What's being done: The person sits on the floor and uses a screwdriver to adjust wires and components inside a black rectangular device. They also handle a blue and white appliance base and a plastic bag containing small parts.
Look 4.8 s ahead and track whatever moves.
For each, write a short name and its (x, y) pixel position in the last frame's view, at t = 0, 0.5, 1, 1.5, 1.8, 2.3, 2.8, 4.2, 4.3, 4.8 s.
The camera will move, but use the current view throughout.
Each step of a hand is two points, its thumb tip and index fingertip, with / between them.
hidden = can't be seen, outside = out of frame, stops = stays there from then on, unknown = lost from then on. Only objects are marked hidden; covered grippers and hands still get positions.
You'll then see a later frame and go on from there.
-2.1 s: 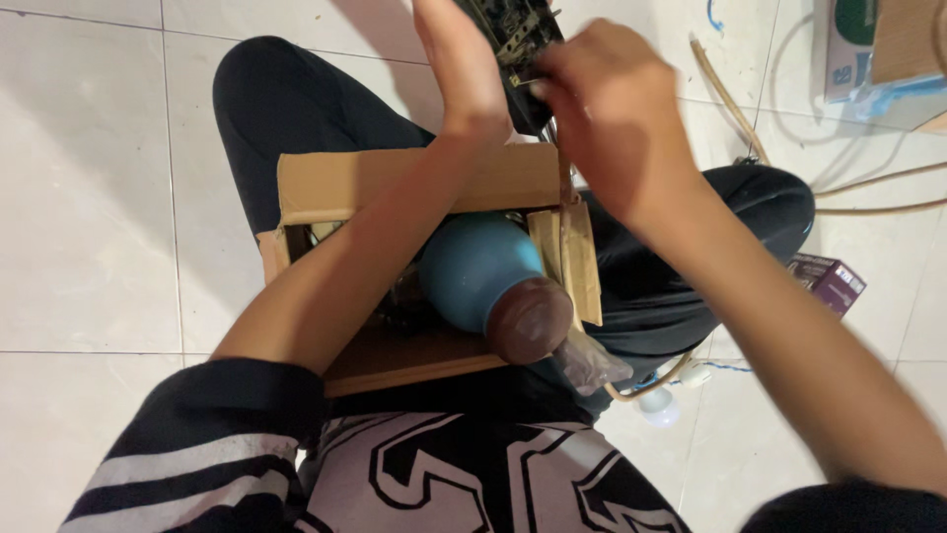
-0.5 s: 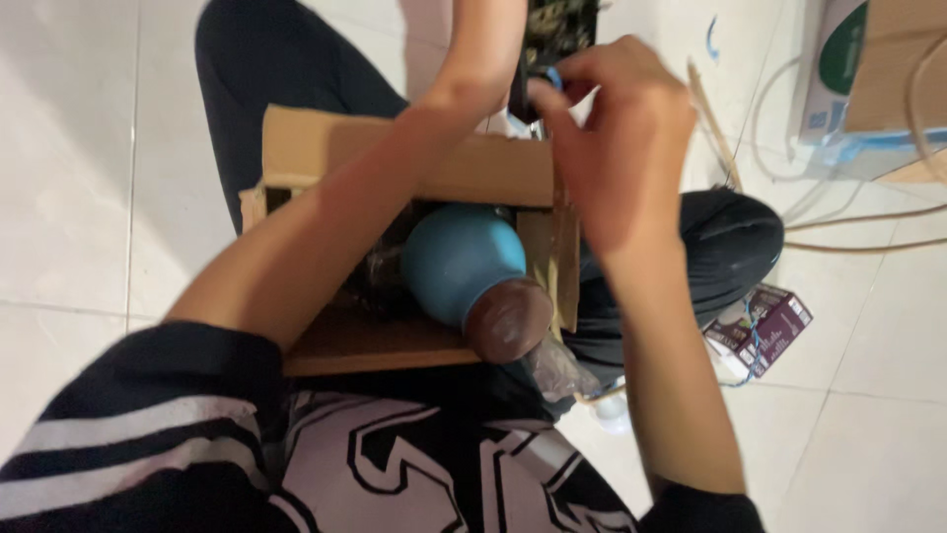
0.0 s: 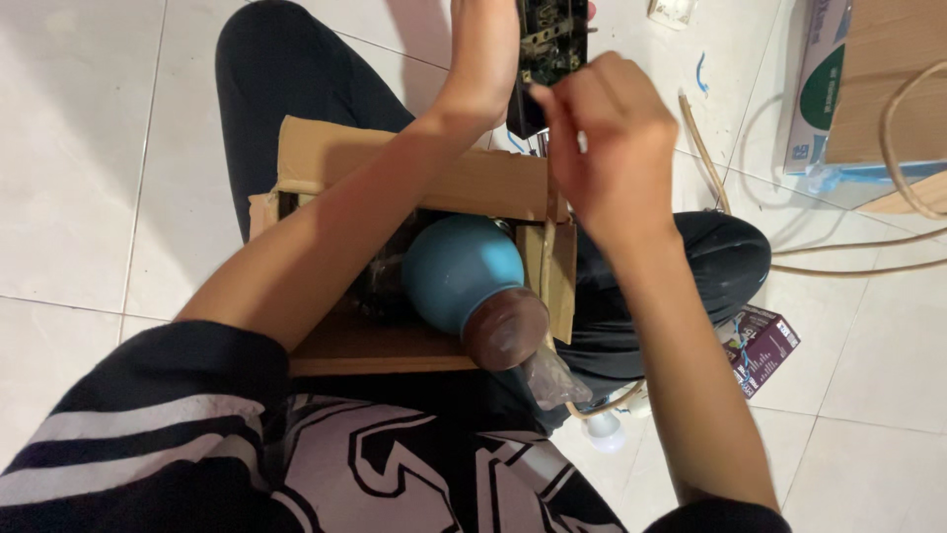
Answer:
black power strip base: (552, 30) outside outside outside outside outside outside stops
beige cable with stripped wires: (552, 190) (543, 182) (544, 192) (548, 180) (572, 204) (591, 200) (571, 203) stops
black-handled screwdriver: hidden hidden hidden hidden hidden (569, 146) (711, 136) (664, 112) (659, 111) (670, 97)
right hand: (545, 88)/(566, 101) (558, 95)/(551, 100) (551, 109)/(539, 97) (647, 94)/(635, 97) (568, 166)/(576, 177) (563, 154)/(571, 148) (755, 149)/(754, 124) (669, 114)/(726, 108) (668, 111)/(719, 105) (694, 95)/(730, 92)

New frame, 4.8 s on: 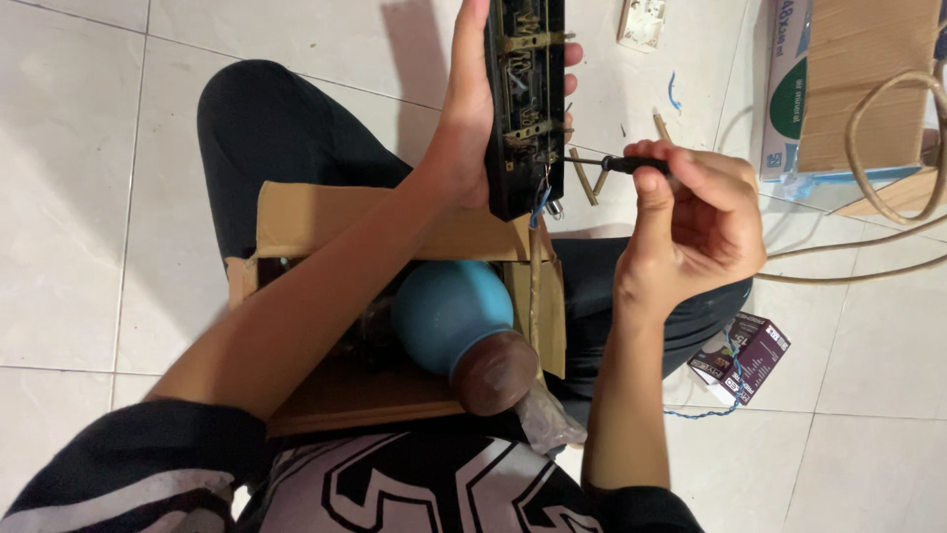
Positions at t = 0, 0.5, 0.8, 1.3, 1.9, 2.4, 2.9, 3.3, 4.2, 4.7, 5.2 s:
black power strip base: (527, 56) (529, 59) (529, 59) (525, 60) (521, 61) (524, 61) (531, 60) (525, 62) (516, 46) (507, 42) (521, 53)
beige cable with stripped wires: (536, 261) (538, 262) (537, 262) (538, 261) (538, 260) (539, 262) (541, 263) (536, 263) (540, 257) (574, 272) (549, 262)
black-handled screwdriver: (621, 164) (628, 161) (629, 156) (630, 148) (628, 184) (615, 190) (616, 184) (635, 175) hidden hidden hidden
left hand: (468, 0)/(565, 45) (467, 5)/(561, 38) (464, 7)/(560, 40) (462, 6)/(561, 52) outside/(564, 57) outside/(558, 39) outside/(560, 34) outside/(558, 45) outside/(550, 12) outside/(538, 8) outside/(556, 15)
right hand: (644, 163)/(677, 163) (663, 171)/(706, 157) (657, 158)/(699, 146) (666, 143)/(709, 122) (727, 141)/(687, 141) (554, 168)/(567, 166) (558, 161)/(565, 155) (612, 112)/(614, 113) (545, 222)/(527, 242) (602, 226)/(555, 250) (551, 200)/(532, 250)

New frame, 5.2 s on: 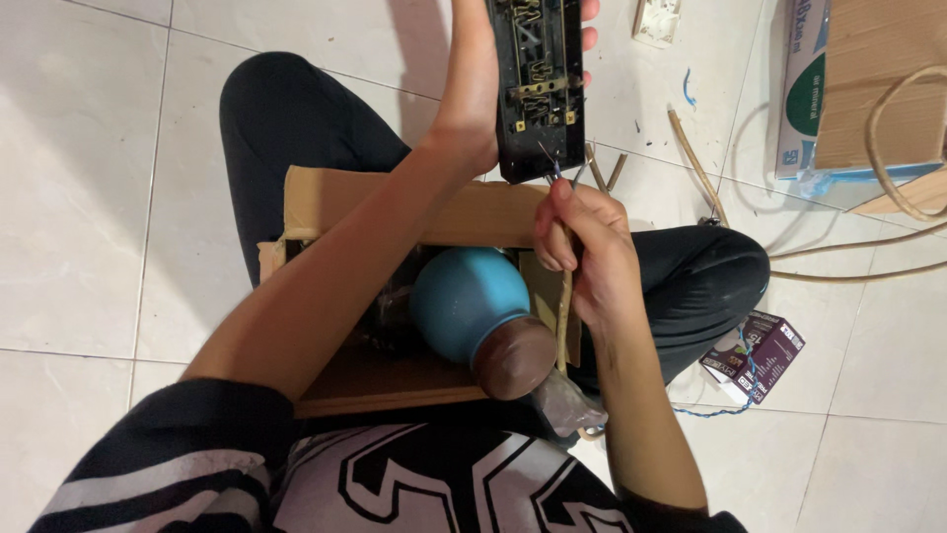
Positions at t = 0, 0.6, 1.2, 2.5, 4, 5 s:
beige cable with stripped wires: (567, 244) (560, 237) (561, 234) (567, 232) stops
left hand: outside outside/(567, 3) outside/(578, 10) outside/(574, 21) outside/(577, 25) outside/(563, 26)
right hand: (569, 182)/(549, 232) (554, 168)/(538, 219) (557, 162)/(543, 215) (544, 160)/(541, 209) (568, 176)/(581, 181) (554, 183)/(563, 175)

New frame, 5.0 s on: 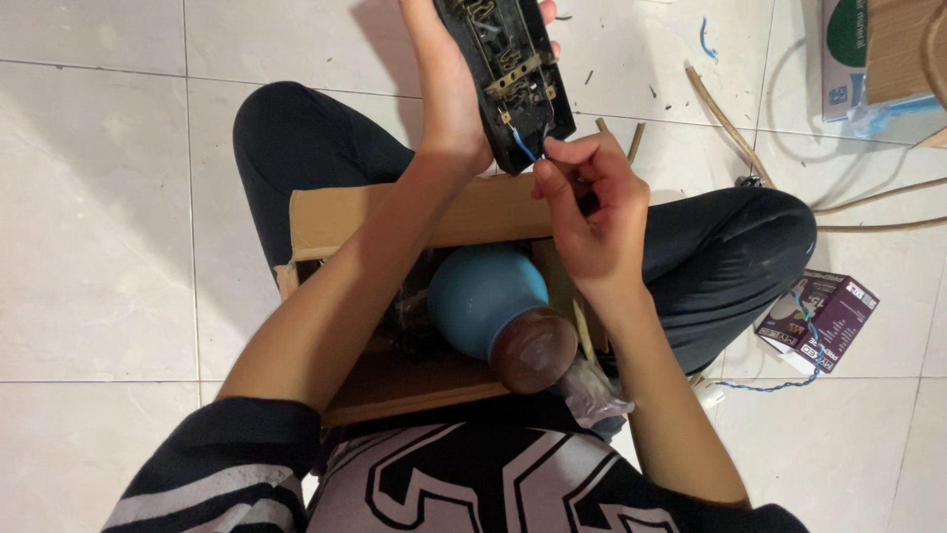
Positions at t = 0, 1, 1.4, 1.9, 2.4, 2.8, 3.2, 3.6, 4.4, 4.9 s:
black power strip base: (500, 33) (506, 39) (493, 30) (496, 18) (574, 3) (580, 7) (578, 18) (591, 20) (569, 22) (563, 5)
beige cable with stripped wires: (559, 207) (562, 207) (565, 214) (553, 218) (582, 221) (593, 231) (587, 225) (587, 222) (614, 227) (619, 226)
left hand: outside outside/(541, 9) outside outside (574, 72)/(570, 20) (608, 154)/(582, 27) (596, 162)/(566, 28) (593, 156)/(540, 12) (617, 160)/(528, 29) (615, 163)/(541, 30)
right hand: (541, 164)/(548, 155) (540, 161)/(563, 164) (552, 158)/(573, 174) (543, 170)/(563, 188) (580, 167)/(576, 158) (591, 189)/(595, 153) (636, 153)/(636, 152) (609, 133)/(605, 145) (625, 134)/(621, 136) (629, 133)/(623, 149)

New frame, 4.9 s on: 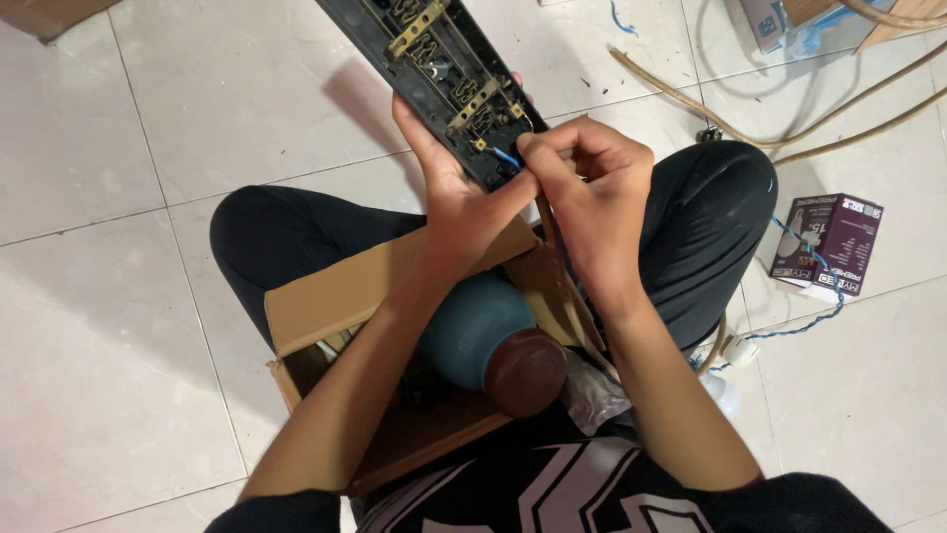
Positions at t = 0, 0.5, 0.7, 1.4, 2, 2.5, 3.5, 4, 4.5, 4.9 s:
black power strip base: (429, 47) (444, 45) (446, 54) (442, 52) (446, 51) (403, 42) (404, 50) (411, 50) (411, 54) (426, 55)
beige cable with stripped wires: (550, 227) (550, 230) (554, 237) (558, 234) (563, 231) (538, 209) stops
left hand: (532, 167)/(420, 74) (538, 169)/(420, 66) (541, 172)/(420, 71) (538, 171)/(412, 76) (540, 170)/(415, 79) (513, 145)/(380, 52) (494, 151)/(364, 64) (504, 150)/(372, 69) (506, 157)/(372, 63) (507, 165)/(379, 71)
right hand: (528, 140)/(527, 156) (530, 142)/(532, 163) (530, 141)/(531, 151) (532, 140)/(535, 164) (538, 135)/(540, 155) (530, 203)/(533, 192) (521, 206)/(512, 226) (530, 196)/(517, 226) stops

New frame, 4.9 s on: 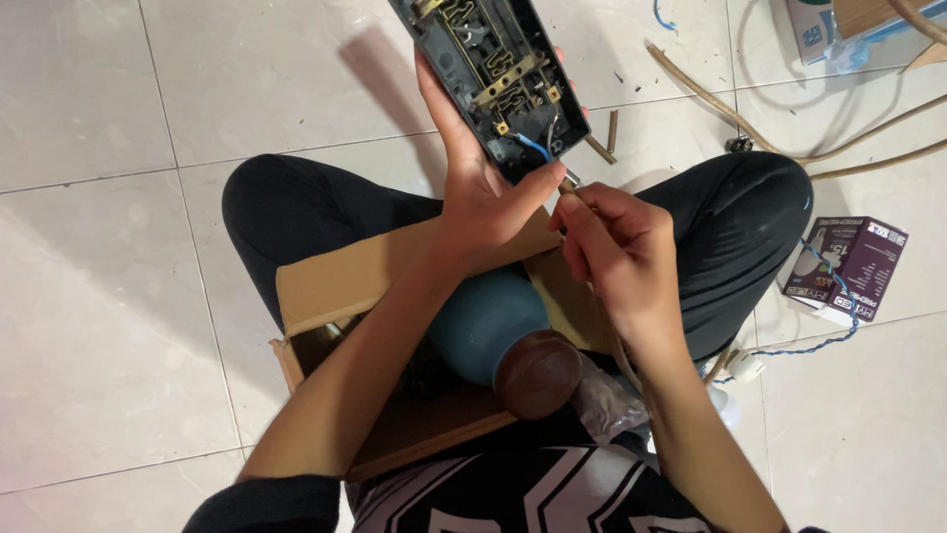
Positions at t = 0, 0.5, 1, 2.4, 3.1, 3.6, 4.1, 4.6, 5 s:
black power strip base: (476, 37) (480, 39) (483, 20) (400, 9) (406, 41) (487, 46) (514, 54) (500, 60) (505, 56)
beige cable with stripped wires: (579, 213) (569, 214) (565, 213) (517, 192) (504, 183) (555, 209) (566, 244) (547, 246) (549, 247)
black-handled screwdriver: hidden hidden hidden hidden (779, 22) (699, 161) (693, 200) (634, 177) (639, 168)
left hand: (549, 164)/(423, 50) (550, 159)/(431, 45) (526, 156)/(425, 36) (478, 135)/(362, 52) (474, 134)/(359, 58) (528, 156)/(437, 51) (554, 185)/(453, 72) (533, 196)/(448, 85) (538, 196)/(456, 81)
right hand: (569, 201)/(554, 232) (557, 204)/(546, 231) (570, 205)/(552, 220) (572, 108)/(568, 112) outside (726, 107)/(742, 100) (609, 173)/(623, 163) (562, 137)/(566, 126) (557, 134)/(565, 118)

